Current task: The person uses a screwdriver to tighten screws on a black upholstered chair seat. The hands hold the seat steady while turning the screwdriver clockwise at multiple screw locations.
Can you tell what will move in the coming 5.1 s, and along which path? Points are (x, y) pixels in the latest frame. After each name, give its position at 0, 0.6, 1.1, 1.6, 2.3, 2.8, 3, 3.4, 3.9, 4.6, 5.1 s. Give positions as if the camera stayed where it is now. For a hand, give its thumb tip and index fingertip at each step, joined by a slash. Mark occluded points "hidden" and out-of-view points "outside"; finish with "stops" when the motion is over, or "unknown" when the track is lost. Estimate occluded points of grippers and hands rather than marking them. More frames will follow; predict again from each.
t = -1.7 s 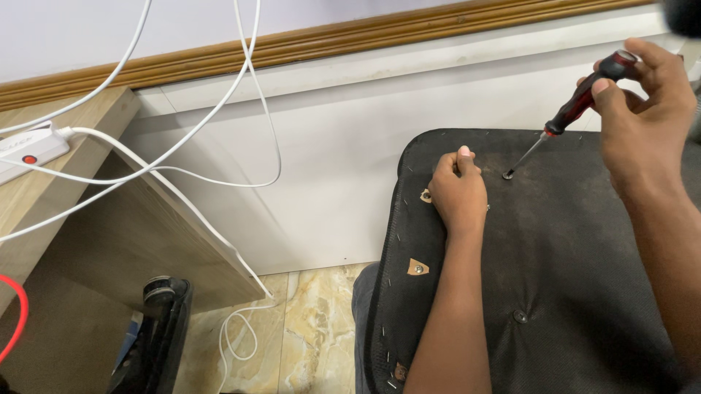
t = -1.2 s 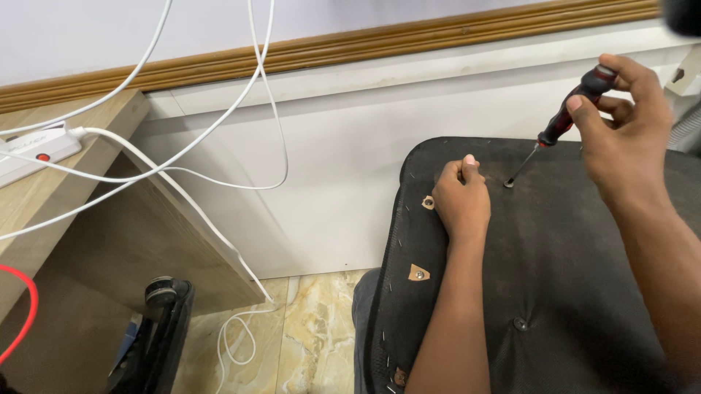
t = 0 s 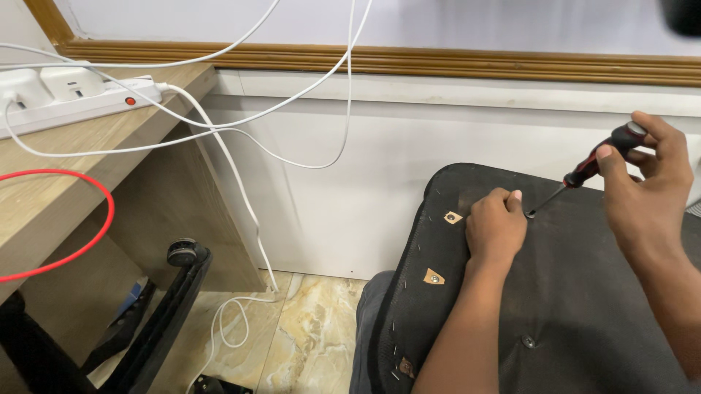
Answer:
left hand: (517, 192)/(515, 207) (523, 203)/(519, 213) (520, 205)/(515, 217) (522, 209)/(516, 219) (524, 215)/(519, 223) (521, 219)/(519, 221) (524, 219)/(520, 220) stops
right hand: (600, 150)/(637, 115) (616, 160)/(658, 138) (614, 148)/(649, 119) (615, 148)/(649, 120) (610, 156)/(651, 125) (605, 160)/(643, 128) (604, 157)/(651, 124) (607, 154)/(656, 123) (614, 161)/(670, 129) (616, 161)/(665, 127) (617, 160)/(665, 136)

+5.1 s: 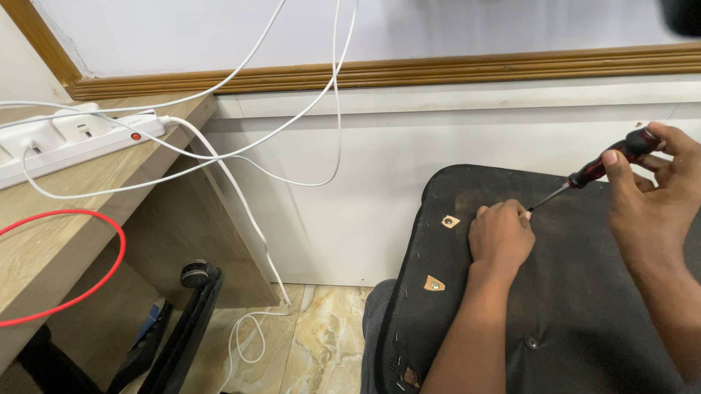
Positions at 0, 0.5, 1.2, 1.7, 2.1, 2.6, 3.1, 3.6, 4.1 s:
right hand: (610, 156)/(655, 130) (612, 154)/(656, 124) (611, 160)/(656, 128) (607, 162)/(655, 133) (608, 160)/(657, 127) (607, 161)/(666, 133) (616, 160)/(667, 121) (611, 162)/(664, 129) (618, 161)/(665, 126)

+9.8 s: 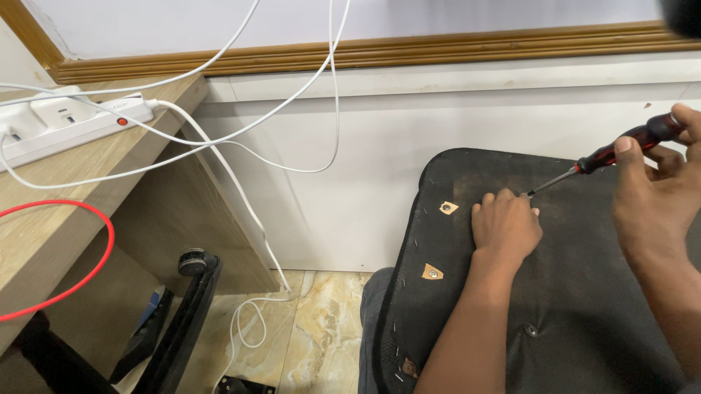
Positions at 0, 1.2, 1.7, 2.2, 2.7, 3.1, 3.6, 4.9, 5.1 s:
right hand: (625, 146)/(676, 115) (626, 151)/(680, 117) (636, 153)/(664, 126) (634, 147)/(683, 114) (640, 152)/(660, 128) (636, 150)/(678, 118) (622, 147)/(674, 113) (635, 147)/(681, 112) (626, 150)/(687, 113)

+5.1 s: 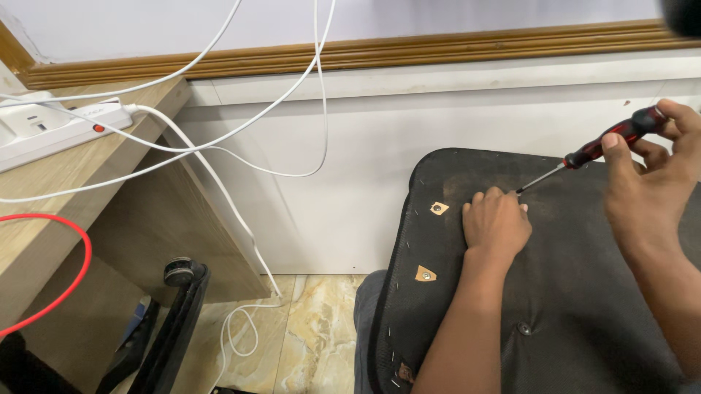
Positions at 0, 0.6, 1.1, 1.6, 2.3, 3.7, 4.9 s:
right hand: (609, 146)/(666, 108) (608, 141)/(653, 111) (607, 145)/(654, 111) (613, 148)/(652, 112) (591, 151)/(633, 113) (596, 154)/(646, 113) (612, 141)/(655, 109)

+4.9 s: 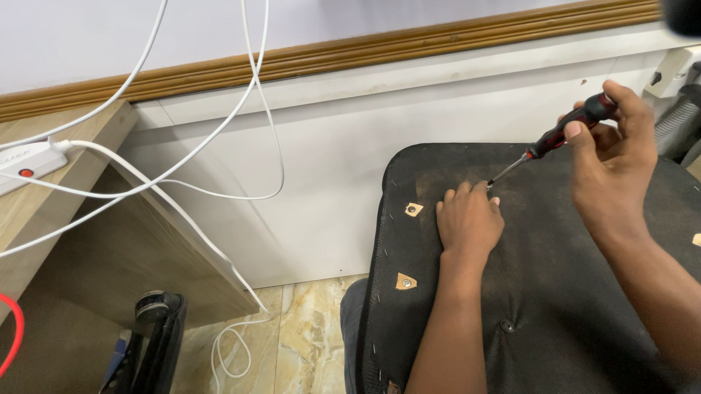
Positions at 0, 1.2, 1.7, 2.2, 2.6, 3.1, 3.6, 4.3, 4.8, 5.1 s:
right hand: (569, 124)/(604, 90) (577, 134)/(629, 99) (580, 127)/(615, 95) (580, 130)/(613, 95) (567, 139)/(606, 98) (575, 137)/(621, 101) (576, 139)/(614, 96) stops

